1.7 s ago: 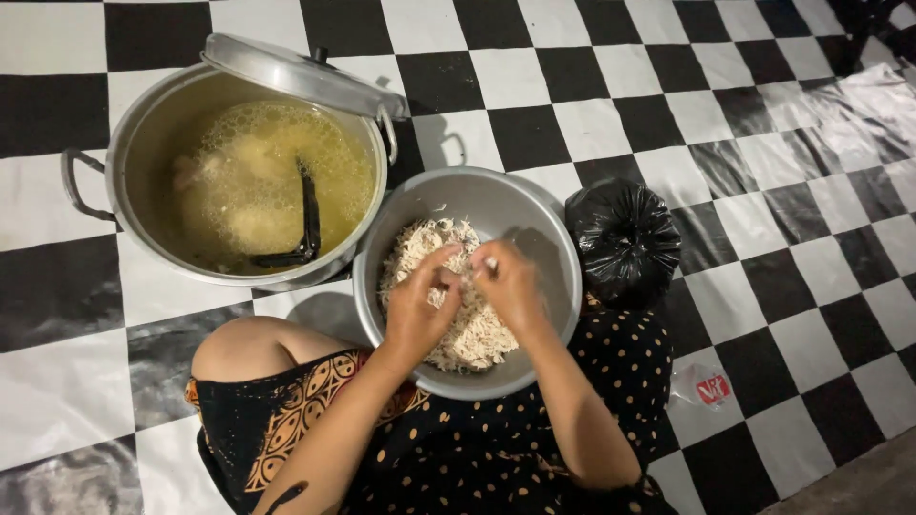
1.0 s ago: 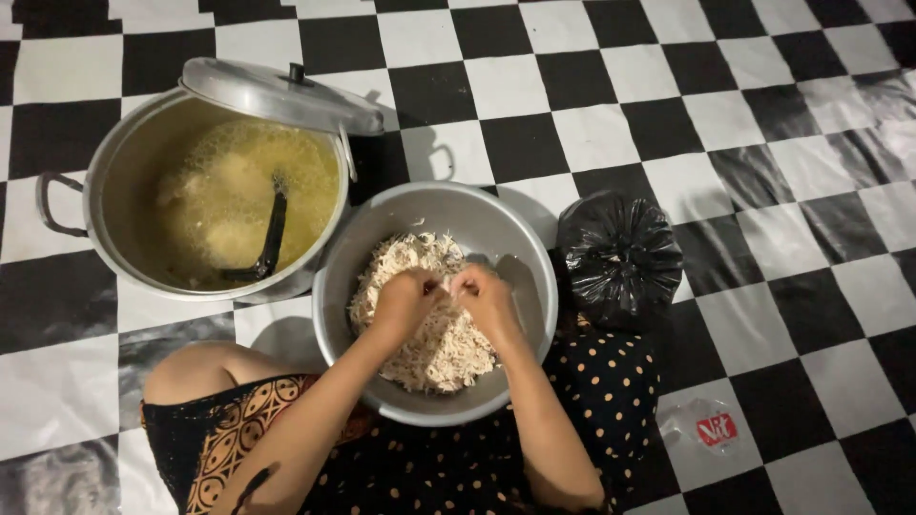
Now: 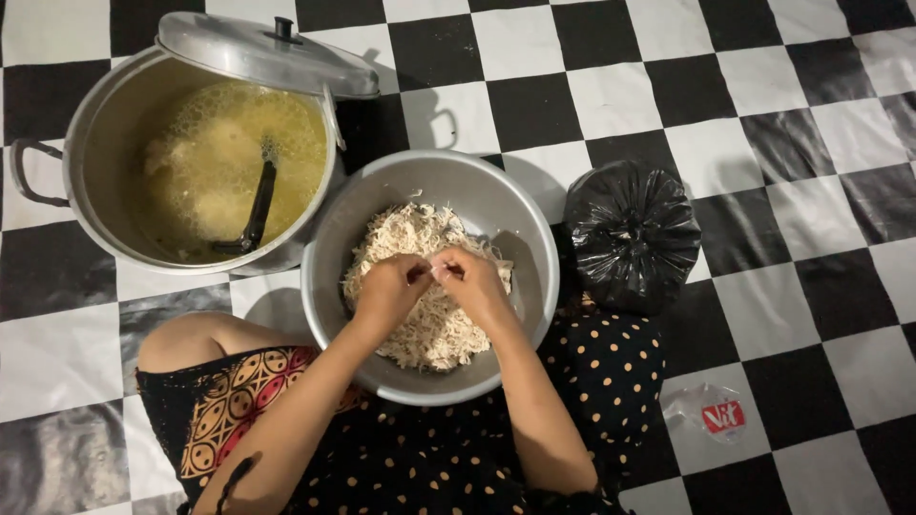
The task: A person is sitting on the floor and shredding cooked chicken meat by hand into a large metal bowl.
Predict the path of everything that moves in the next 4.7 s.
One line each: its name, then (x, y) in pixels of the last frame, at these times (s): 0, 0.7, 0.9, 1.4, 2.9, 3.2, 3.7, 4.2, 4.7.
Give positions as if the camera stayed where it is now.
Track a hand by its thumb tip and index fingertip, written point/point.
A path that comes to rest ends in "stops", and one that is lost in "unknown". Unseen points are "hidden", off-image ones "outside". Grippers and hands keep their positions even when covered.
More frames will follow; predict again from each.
small cooked chicken piece: (432, 272) (426, 278) (425, 262) (412, 257) (411, 261) (411, 263) (416, 268) (430, 265) hidden
left hand: (427, 282)/(424, 276) (418, 283)/(420, 277) (411, 265)/(411, 258) (407, 262)/(403, 251) (402, 260)/(402, 246) (407, 265)/(405, 253) (415, 275)/(411, 260) (424, 282)/(415, 263) (434, 355)/(431, 344)
right hand: (441, 272)/(433, 260) (437, 287)/(428, 276) (439, 259)/(429, 251) (425, 263)/(416, 249) (422, 274)/(416, 262) (425, 269)/(418, 263) (425, 277)/(421, 268) (443, 270)/(433, 254) (442, 284)/(434, 277)

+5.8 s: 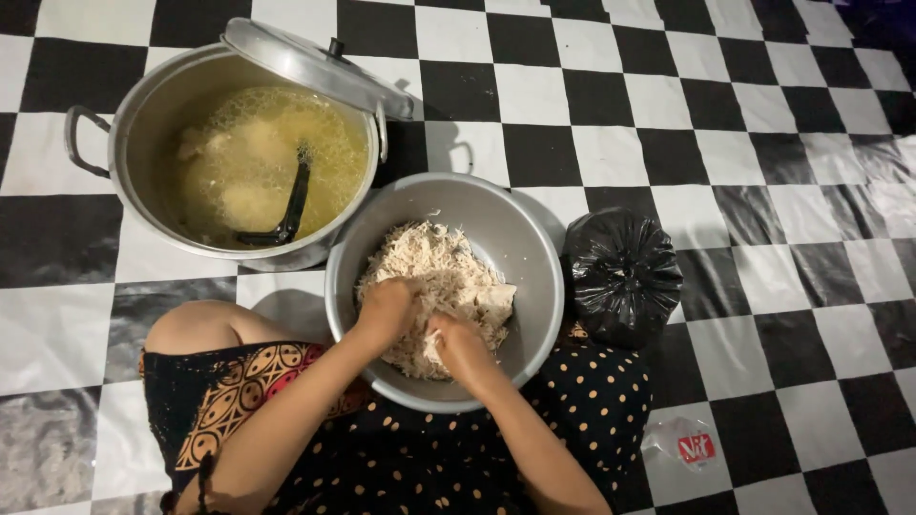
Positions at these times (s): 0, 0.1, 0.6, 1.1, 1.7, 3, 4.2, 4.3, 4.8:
cooked chicken strip: (432, 343) (423, 343) (458, 290) (481, 280) hidden (449, 231) (444, 264) (447, 267) hidden
left hand: (411, 303)/(413, 294) (403, 296)/(409, 289) (395, 307)/(404, 302) (450, 316)/(453, 322) (408, 291)/(408, 288) (413, 235)/(419, 227) (409, 262)/(414, 263) (419, 272)/(419, 268) (436, 323)/(435, 320)
right hand: (435, 341)/(427, 338) (420, 352)/(418, 343) (461, 307)/(459, 284) (489, 283)/(485, 290) (463, 347)/(459, 338) (453, 235)/(450, 226) (463, 275)/(461, 264) (463, 277)/(462, 266) (483, 258)/(490, 240)

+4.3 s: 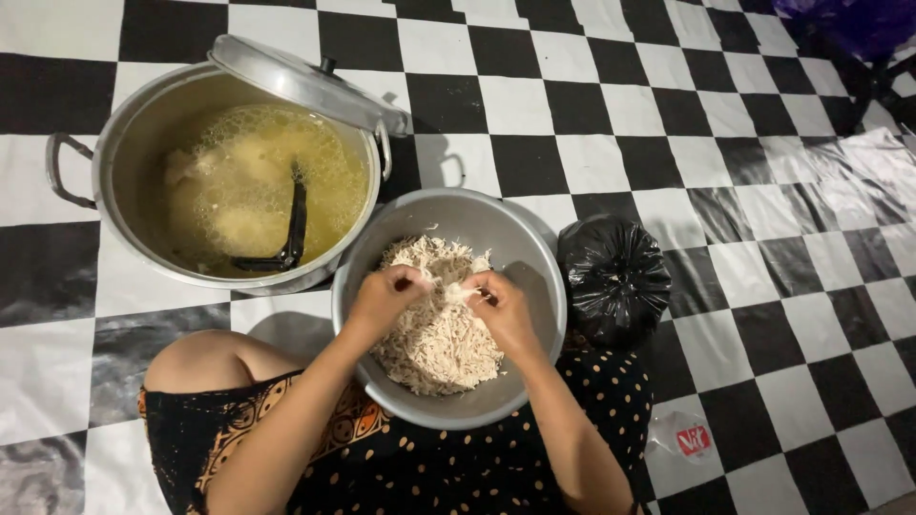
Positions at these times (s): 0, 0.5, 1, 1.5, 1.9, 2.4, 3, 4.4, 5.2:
cooked chicken chunk: hidden hidden (458, 298) (467, 309) (462, 308) (446, 296) (433, 291) (433, 293) (435, 286)
left hand: (422, 297)/(421, 293) (438, 347)/(436, 343) (449, 311)/(442, 294) (443, 305)/(444, 292) (452, 313)/(453, 301) (439, 304)/(441, 296) (447, 315)/(432, 296) (441, 309)/(443, 290) (439, 305)/(440, 283)
right hand: (467, 300)/(465, 288) (474, 274)/(479, 255) (457, 315)/(456, 280) (489, 314)/(494, 288) (464, 322)/(472, 305) (482, 314)/(486, 294) (475, 316)/(475, 306) (460, 316)/(459, 304) (478, 305)/(479, 286)

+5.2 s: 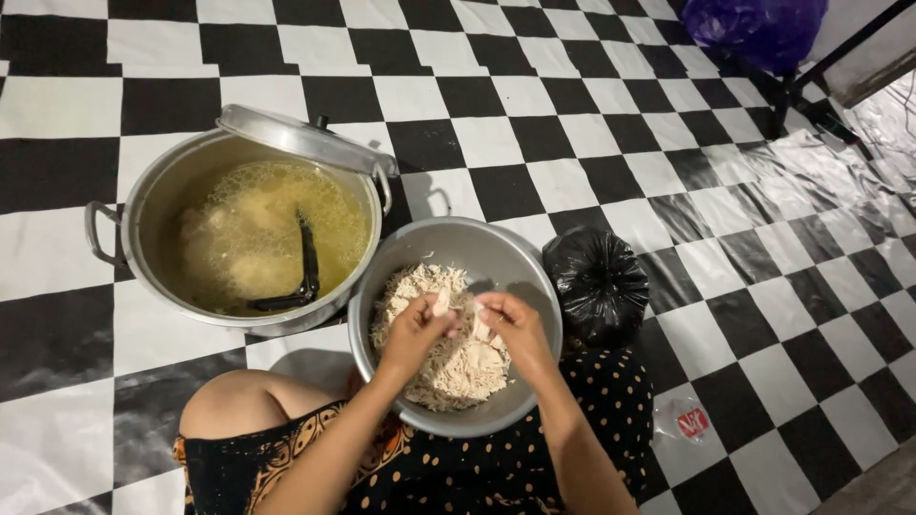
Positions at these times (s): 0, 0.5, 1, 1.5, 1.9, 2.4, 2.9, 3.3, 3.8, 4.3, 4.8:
left hand: (447, 320)/(444, 301) (458, 334)/(442, 306) (456, 328)/(440, 295) (456, 332)/(442, 296) (456, 332)/(447, 293) (453, 329)/(443, 295) (457, 328)/(447, 291) (456, 328)/(442, 286) (455, 331)/(440, 282) (444, 322)/(442, 305) (449, 329)/(441, 286)
right hand: (482, 316)/(480, 299) (470, 330)/(477, 299) (478, 328)/(474, 316) (469, 332)/(469, 323) (469, 331)/(469, 319) (466, 329)/(466, 321) (470, 330)/(469, 320) (472, 329)/(469, 319) (468, 329)/(465, 314) (489, 311)/(486, 306) (458, 330)/(461, 314)

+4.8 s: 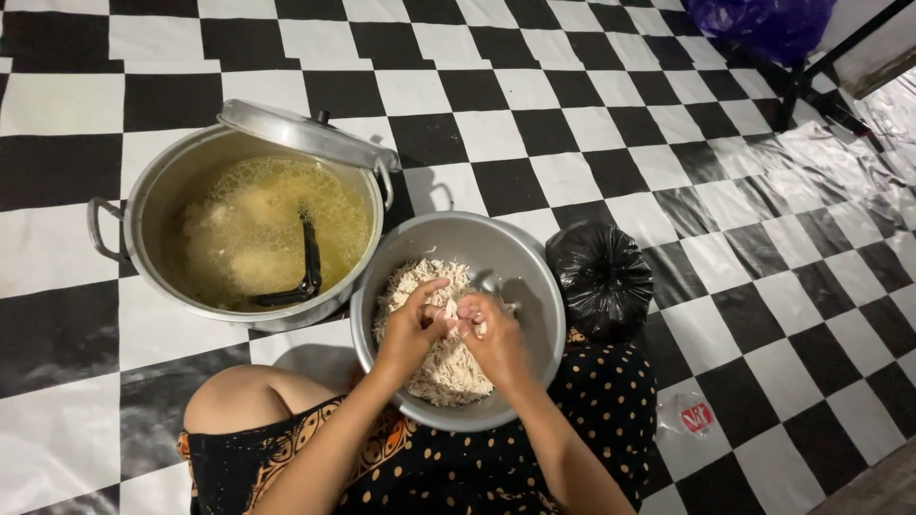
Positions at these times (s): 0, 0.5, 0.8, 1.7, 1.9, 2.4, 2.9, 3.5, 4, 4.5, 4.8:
cooked chicken chunk: (451, 310) (453, 309) (455, 316) (458, 309) (457, 316) (456, 316) (456, 316) (459, 316) stops
left hand: (452, 323)/(444, 279) (455, 324)/(446, 280) (453, 320)/(438, 271) (449, 320)/(443, 270) (446, 323)/(444, 271) (448, 323)/(444, 271) (449, 321)/(435, 269) (450, 322)/(432, 268) stops
right hand: (461, 324)/(464, 308) (464, 320)/(460, 310) (472, 321)/(468, 310) (485, 311)/(475, 301) (460, 320)/(460, 301) (464, 321)/(462, 305) (465, 319)/(463, 309) (470, 317)/(467, 303) (470, 314)/(468, 301) (473, 314)/(469, 302) (466, 327)/(462, 306)

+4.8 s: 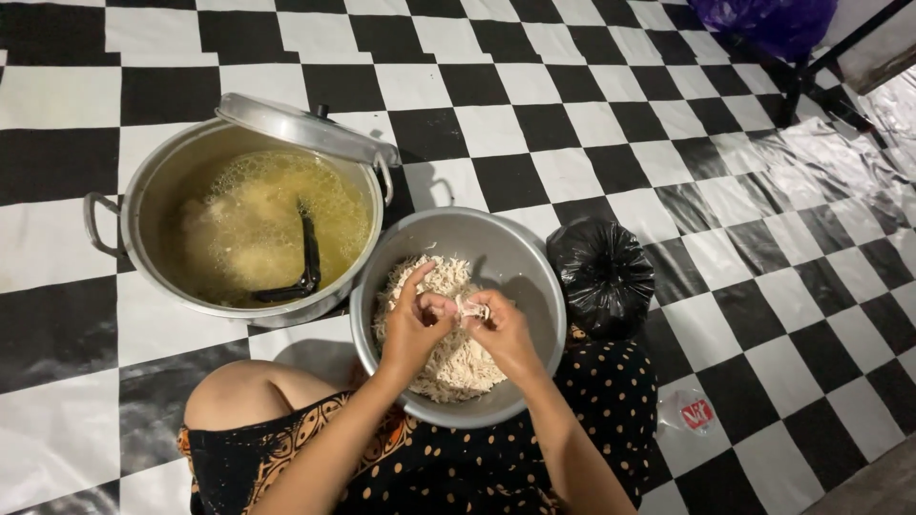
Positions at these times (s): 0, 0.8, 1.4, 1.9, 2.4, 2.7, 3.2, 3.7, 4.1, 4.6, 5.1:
small cooked chicken piece: hidden (475, 334) (479, 312) (475, 304) (484, 302) (487, 307) (470, 309) (484, 316) (486, 305) (467, 309) (483, 310)
left hand: (453, 317)/(429, 262) (443, 321)/(440, 313) (459, 322)/(458, 318) (480, 318)/(472, 308) (462, 312)/(460, 298) (487, 317)/(478, 301) (472, 312)/(469, 314) (487, 320)/(465, 282) (485, 315)/(471, 282) (483, 318)/(451, 271) (484, 318)/(441, 267)
right hand: (470, 320)/(466, 299) (479, 345)/(473, 323) (517, 312)/(509, 295) (483, 314)/(480, 290) (519, 293)/(511, 283) (499, 305)/(500, 293) (530, 290)/(528, 281) (492, 315)/(492, 307) (511, 301)/(501, 295) (506, 304)/(497, 298) (506, 303)/(494, 297)

